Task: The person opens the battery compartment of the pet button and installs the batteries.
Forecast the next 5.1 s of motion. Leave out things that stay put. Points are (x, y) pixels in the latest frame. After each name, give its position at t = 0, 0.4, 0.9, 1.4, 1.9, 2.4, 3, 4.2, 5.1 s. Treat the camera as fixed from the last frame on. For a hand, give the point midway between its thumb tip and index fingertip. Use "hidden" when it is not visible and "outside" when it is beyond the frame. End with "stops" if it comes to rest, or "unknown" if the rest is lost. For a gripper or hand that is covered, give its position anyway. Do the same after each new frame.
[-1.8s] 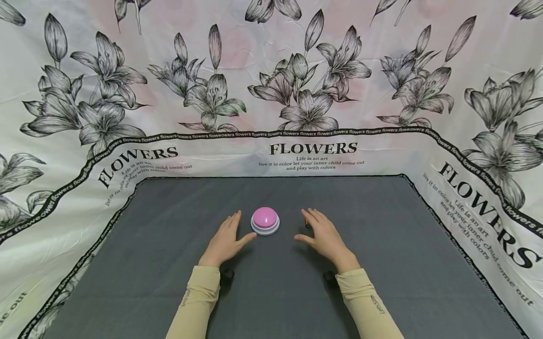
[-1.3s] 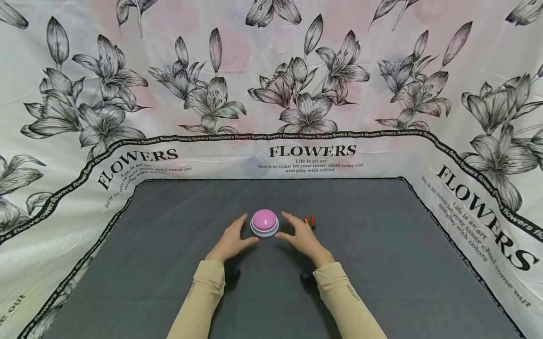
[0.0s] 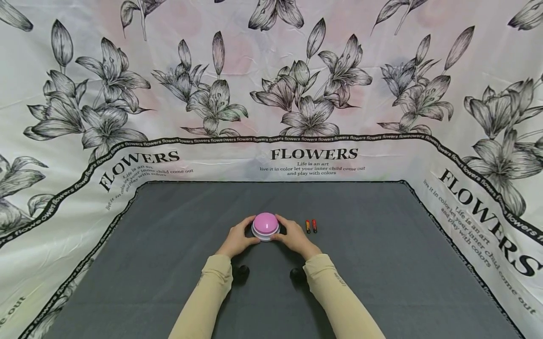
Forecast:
right hand: (277, 224) (280, 223) (282, 218) (285, 213) (281, 220) (279, 221) (279, 229) (276, 238) (274, 241)

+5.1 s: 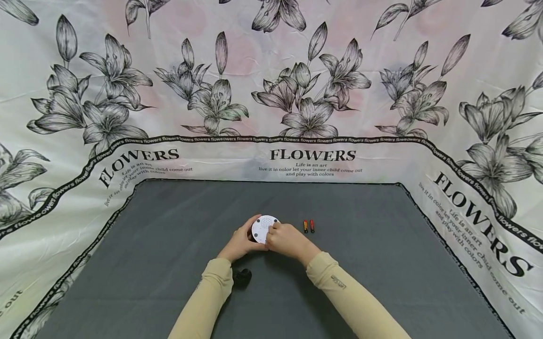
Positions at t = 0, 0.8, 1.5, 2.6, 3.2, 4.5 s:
white battery cover: hidden hidden hidden (268, 235) (294, 223) (344, 231)
right hand: (273, 240) (272, 241) (273, 239) (272, 237) (299, 223) (347, 232)

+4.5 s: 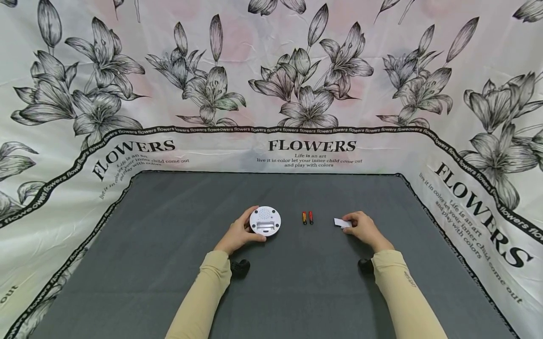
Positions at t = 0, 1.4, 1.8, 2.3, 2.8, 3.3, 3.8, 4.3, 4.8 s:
red and black battery: (311, 218) (311, 218) (311, 218) (312, 218) (312, 218) (315, 216) (303, 212) (280, 216) (270, 223)
right hand: (347, 224) (321, 218) (316, 220) (314, 219) (318, 218) (319, 216) (306, 213) (285, 217) (275, 222)

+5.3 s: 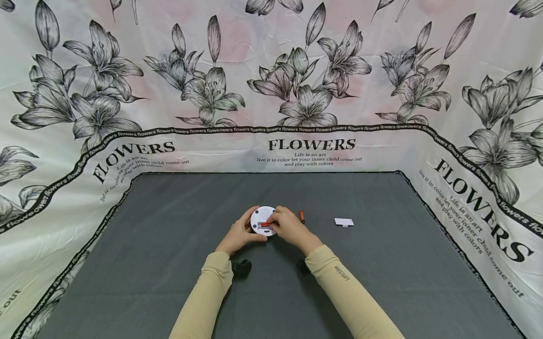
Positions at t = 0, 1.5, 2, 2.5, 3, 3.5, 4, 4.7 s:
right hand: (273, 224) (279, 222) (278, 223) (278, 222) (281, 221) (304, 211) (306, 217) (305, 219)

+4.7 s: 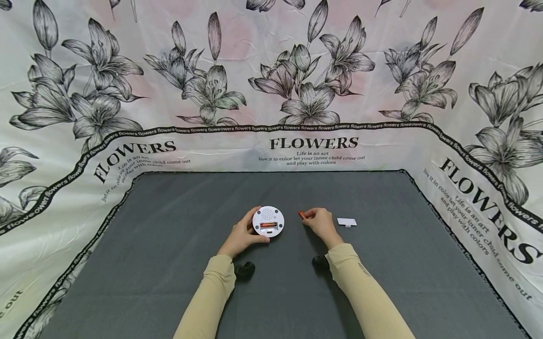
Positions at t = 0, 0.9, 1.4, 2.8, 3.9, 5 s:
orange-red and black battery: (303, 217) (300, 216) (292, 214) (282, 214) (273, 216) hidden
right hand: (307, 219) (306, 219) (295, 219) (287, 211) (274, 217) (265, 229)

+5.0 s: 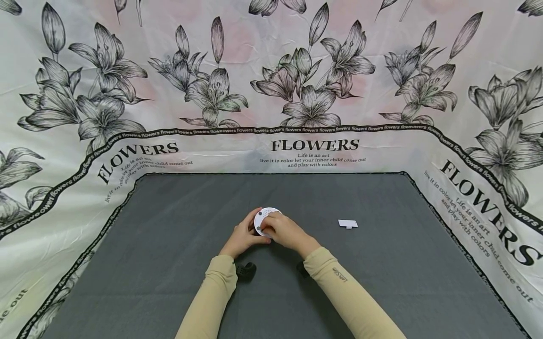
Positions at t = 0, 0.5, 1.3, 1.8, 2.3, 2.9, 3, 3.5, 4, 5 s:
white battery cover: (348, 223) (348, 223) (348, 223) (348, 223) (348, 223) (348, 223) (348, 223) (347, 224) (320, 220) (271, 228)
right hand: (267, 230) (266, 229) (271, 229) (294, 221) (335, 219) (350, 222) (350, 222) (349, 226) (324, 223) (275, 230)

